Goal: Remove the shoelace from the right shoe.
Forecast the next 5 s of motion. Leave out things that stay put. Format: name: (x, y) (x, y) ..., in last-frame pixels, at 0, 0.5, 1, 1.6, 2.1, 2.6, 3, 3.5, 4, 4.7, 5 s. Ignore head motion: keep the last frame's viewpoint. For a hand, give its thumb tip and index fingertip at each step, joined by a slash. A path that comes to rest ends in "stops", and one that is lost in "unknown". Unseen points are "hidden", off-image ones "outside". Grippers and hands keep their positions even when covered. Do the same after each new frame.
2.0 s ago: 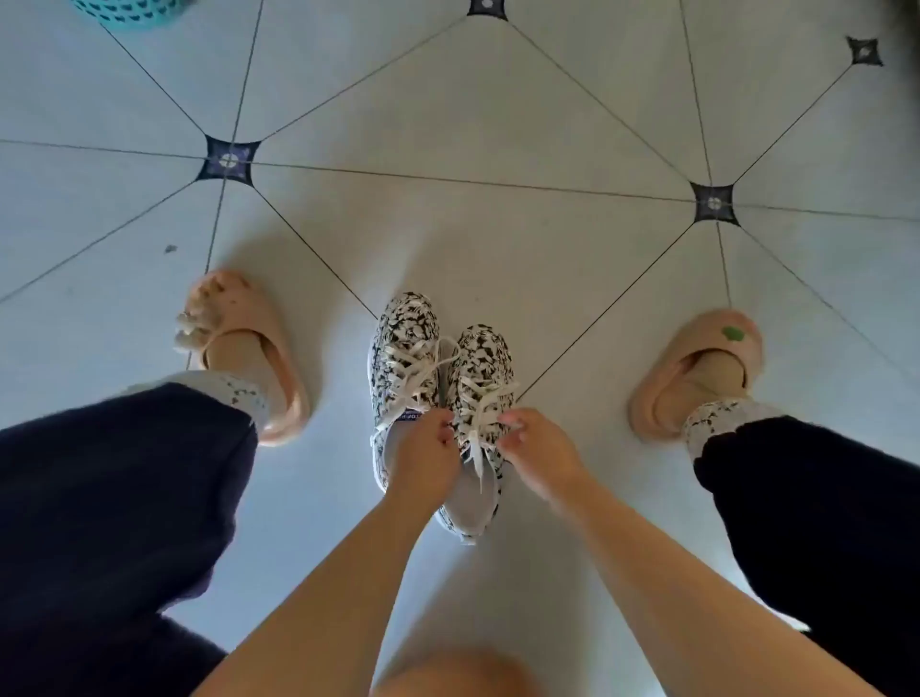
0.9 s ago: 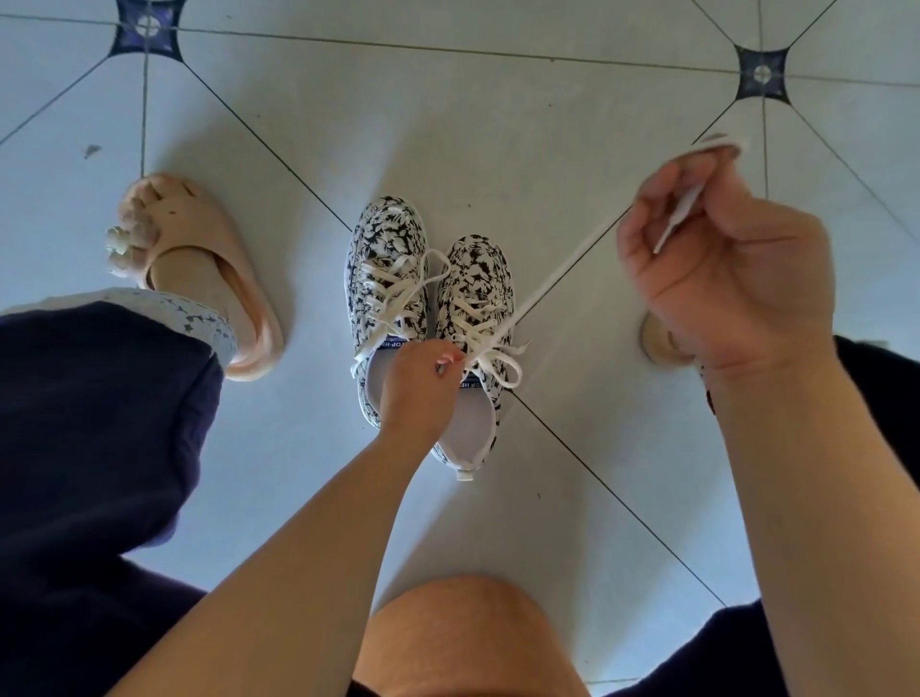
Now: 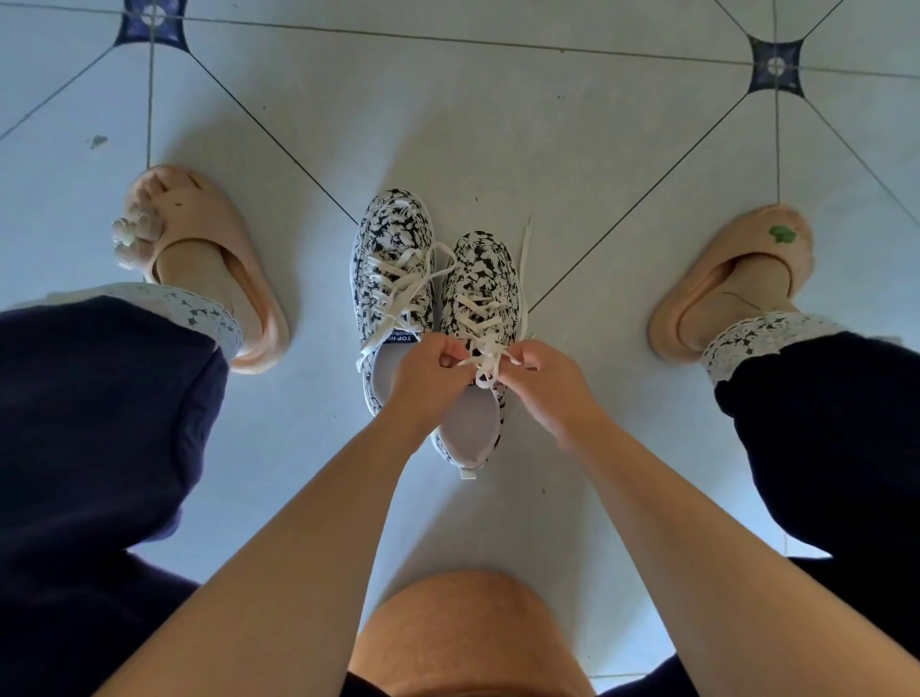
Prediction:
black-and-white patterned sneaker: (477, 345) (485, 356) (509, 354) (532, 355) (531, 359) (531, 359) (516, 340) (506, 360) (516, 368) (512, 373) (509, 376)
white shoelace: (489, 348) (502, 331) (525, 323) (541, 314) (538, 347) (532, 334) (524, 324) (516, 340) (512, 352) stops
left hand: (477, 363)/(472, 355) (455, 305)/(476, 360) (447, 339)/(467, 362) (547, 358)/(517, 305) (534, 335)/(552, 351) (408, 311)/(429, 332) (544, 376)/(510, 348) (478, 384)/(488, 345) (437, 352)/(446, 350) (465, 346)/(450, 323) (512, 373)/(512, 379)
right hand: (492, 362)/(491, 367) (540, 345)/(559, 314) (671, 295)/(679, 286) (585, 310)/(580, 282) (559, 361)/(565, 346) (725, 279)/(745, 264) (538, 378)/(542, 345) (534, 391)/(542, 369) (562, 392)/(563, 375) (555, 397)/(549, 385) (543, 405)/(537, 391)

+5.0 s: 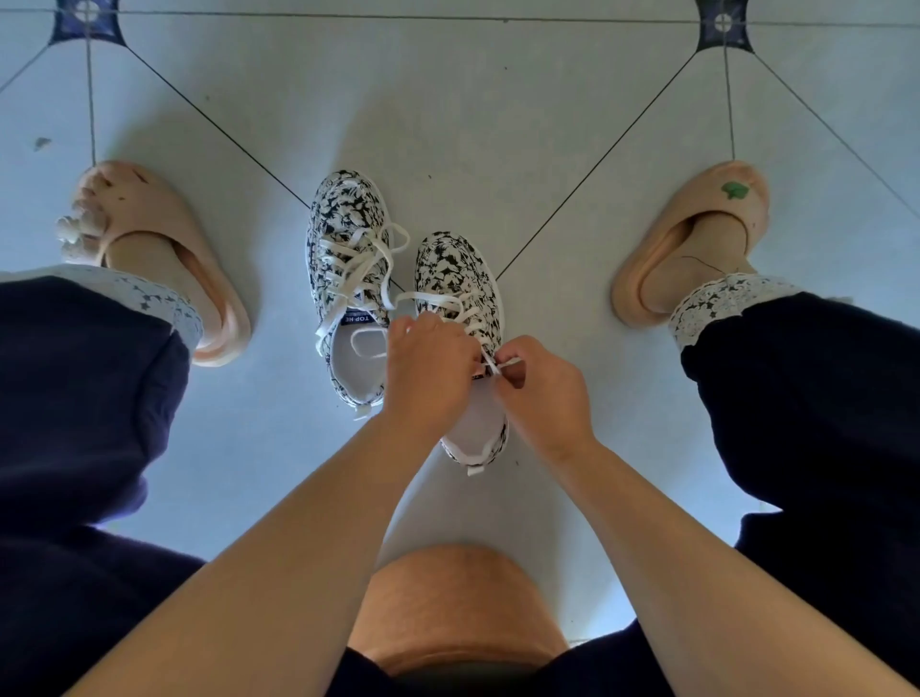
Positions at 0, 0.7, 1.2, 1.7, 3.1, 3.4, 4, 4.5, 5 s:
white shoelace: (467, 323) (475, 333) (475, 334) (469, 334) (473, 332) (485, 326) (470, 327) (473, 331) (485, 317)
left hand: (469, 345)/(471, 351) (468, 364)/(456, 355) (451, 379)/(444, 356) (462, 374)/(454, 368) (453, 378)/(449, 369) (454, 375)/(453, 357) (448, 376)/(454, 352) stops
right hand: (502, 374)/(496, 361) (522, 374)/(516, 345) (535, 330)/(532, 329) (480, 362)/(479, 358) (499, 336)/(497, 347) (562, 332)/(588, 303) (479, 334)/(478, 331) (492, 343)/(501, 323) (519, 235)/(513, 246)

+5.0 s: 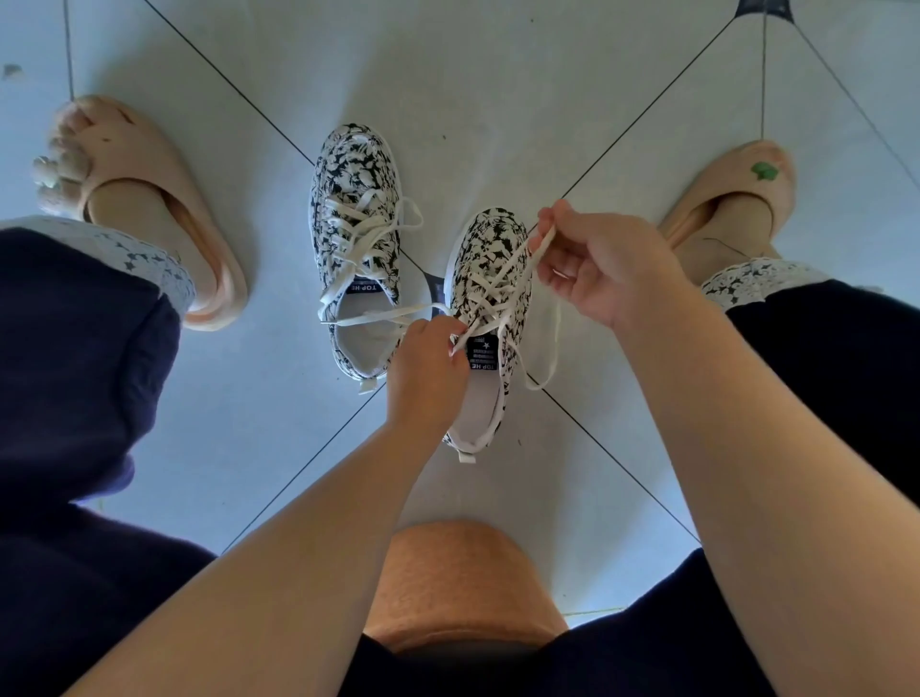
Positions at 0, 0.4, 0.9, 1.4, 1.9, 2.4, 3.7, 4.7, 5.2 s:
white shoelace: (503, 292) (485, 293) (495, 295) (485, 301) (498, 282) (488, 279) (505, 293) (499, 268) (490, 271)
left hand: (455, 346)/(462, 324) (456, 345)/(461, 323) (460, 344)/(462, 322) (452, 344)/(457, 327) (451, 347)/(458, 324) (459, 340)/(445, 325) (454, 345)/(454, 336) (471, 335)/(466, 313) (460, 343)/(468, 323)
right hand: (546, 205)/(539, 217) (485, 308)/(498, 325) (467, 340)/(487, 324) (509, 332)/(491, 321) (593, 219)/(596, 204) (482, 327)/(478, 316) (662, 273)/(669, 265) (493, 295)/(490, 278) (478, 274)/(482, 274)

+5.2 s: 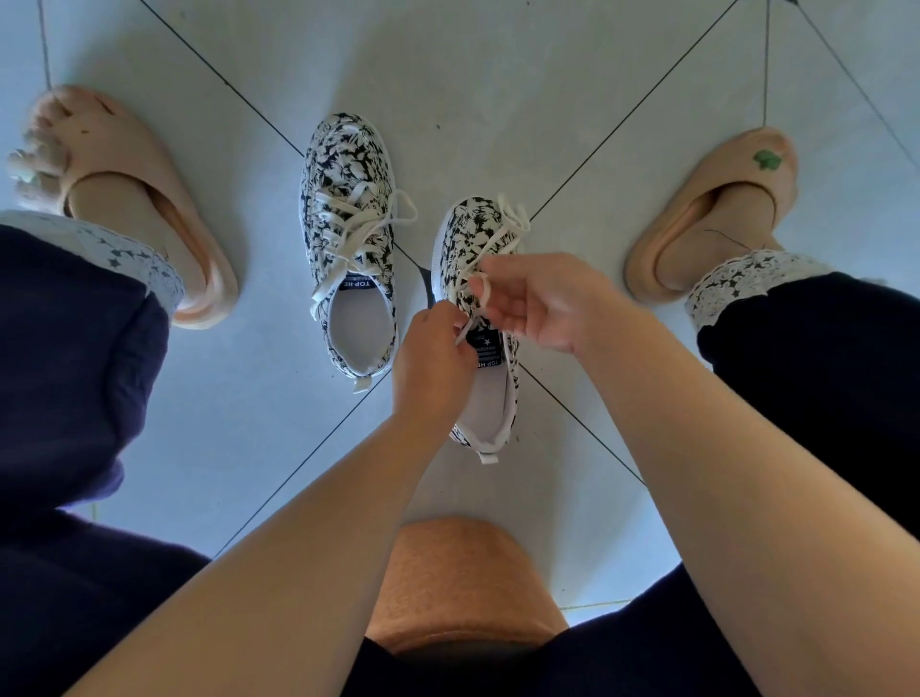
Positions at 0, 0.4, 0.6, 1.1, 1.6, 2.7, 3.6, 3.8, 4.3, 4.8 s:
left hand: (456, 340)/(464, 319) (451, 335)/(456, 315) (451, 335)/(457, 318) (448, 335)/(457, 317) (448, 334)/(458, 316) (450, 332)/(459, 316) (448, 333)/(455, 314) (447, 335)/(456, 317) (440, 333)/(446, 313) (441, 331)/(447, 316)
right hand: (474, 269)/(477, 269) (488, 320)/(505, 278) (471, 313)/(476, 284) (505, 275)/(493, 275) (496, 307)/(514, 278) (459, 324)/(487, 294) (497, 268)/(498, 270) (552, 145)/(553, 158) (465, 312)/(465, 303) (558, 316)/(558, 306)

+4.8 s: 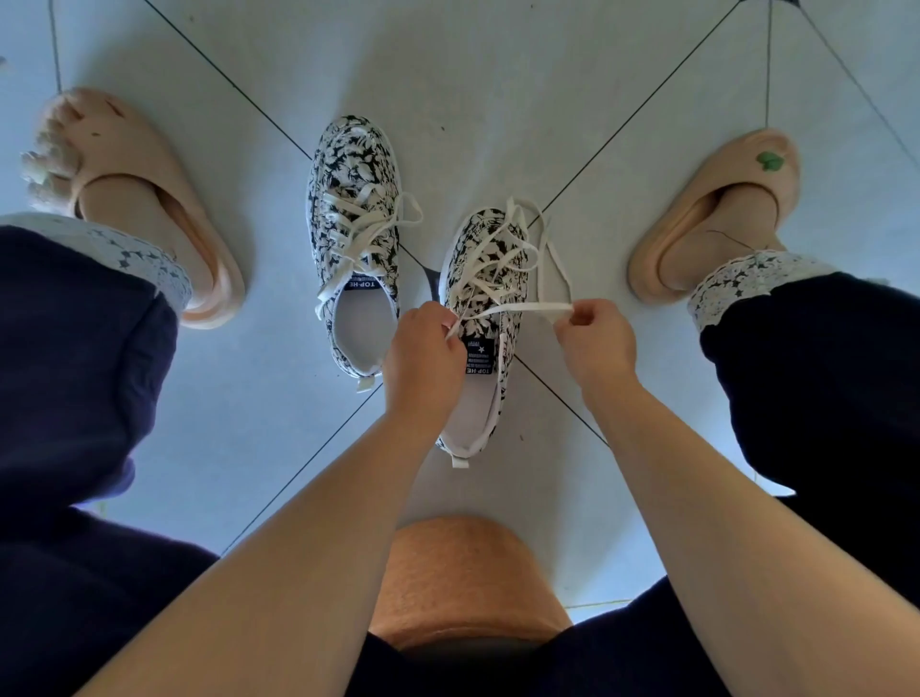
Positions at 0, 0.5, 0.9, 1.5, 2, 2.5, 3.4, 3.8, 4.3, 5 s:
white shoelace: (506, 270) (503, 252) (506, 292) (521, 288) (491, 278) (481, 273) (496, 269) (513, 265) (495, 267) (505, 277)
left hand: (447, 331)/(453, 316) (452, 333)/(452, 320) (449, 340)/(448, 324) (448, 343)/(448, 327) (467, 328)/(453, 305) (450, 335)/(455, 313) stops
right hand: (563, 316)/(563, 306) (470, 311)/(467, 283) (641, 310)/(625, 291) (671, 243)/(661, 246) (496, 299)/(500, 276) (480, 281)/(475, 291) (487, 301)/(480, 306) (560, 175)/(549, 161) (489, 309)/(504, 281) (494, 298)/(523, 307)

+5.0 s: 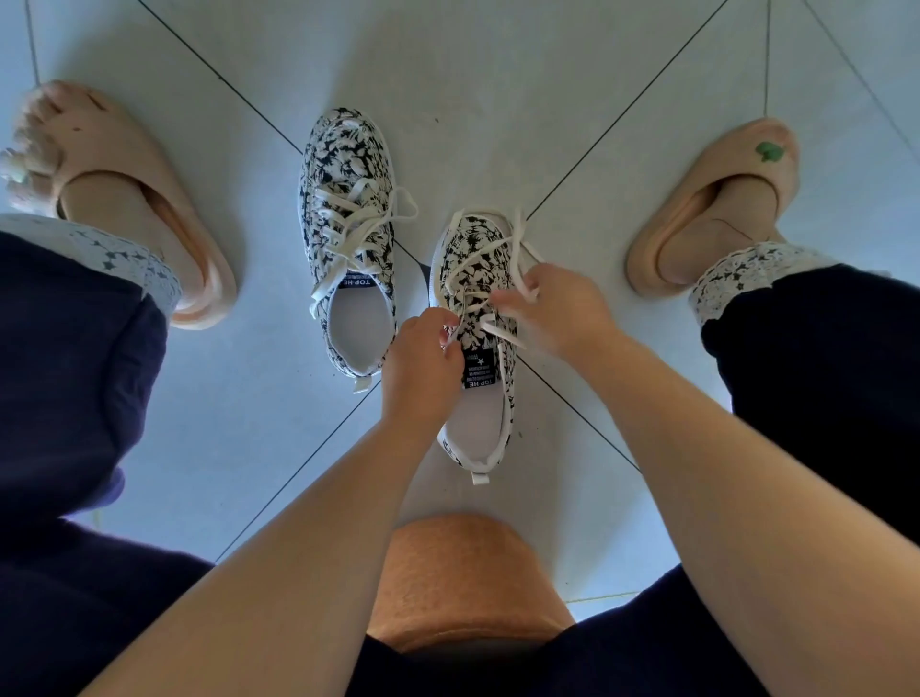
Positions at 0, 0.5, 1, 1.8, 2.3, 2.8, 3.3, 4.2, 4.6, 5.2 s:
white shoelace: (503, 273) (493, 280) (505, 276) (493, 271) (508, 266) (501, 271) (509, 248) (502, 252) (507, 268) (499, 263)
right hand: (492, 295)/(521, 304) (487, 317)/(512, 342) (524, 278)/(538, 303) (489, 306)/(519, 327) (523, 302)/(539, 269) (535, 266)/(519, 266) (464, 307)/(454, 286) (465, 307)/(456, 292) (626, 250)/(621, 244) (473, 316)/(468, 328)

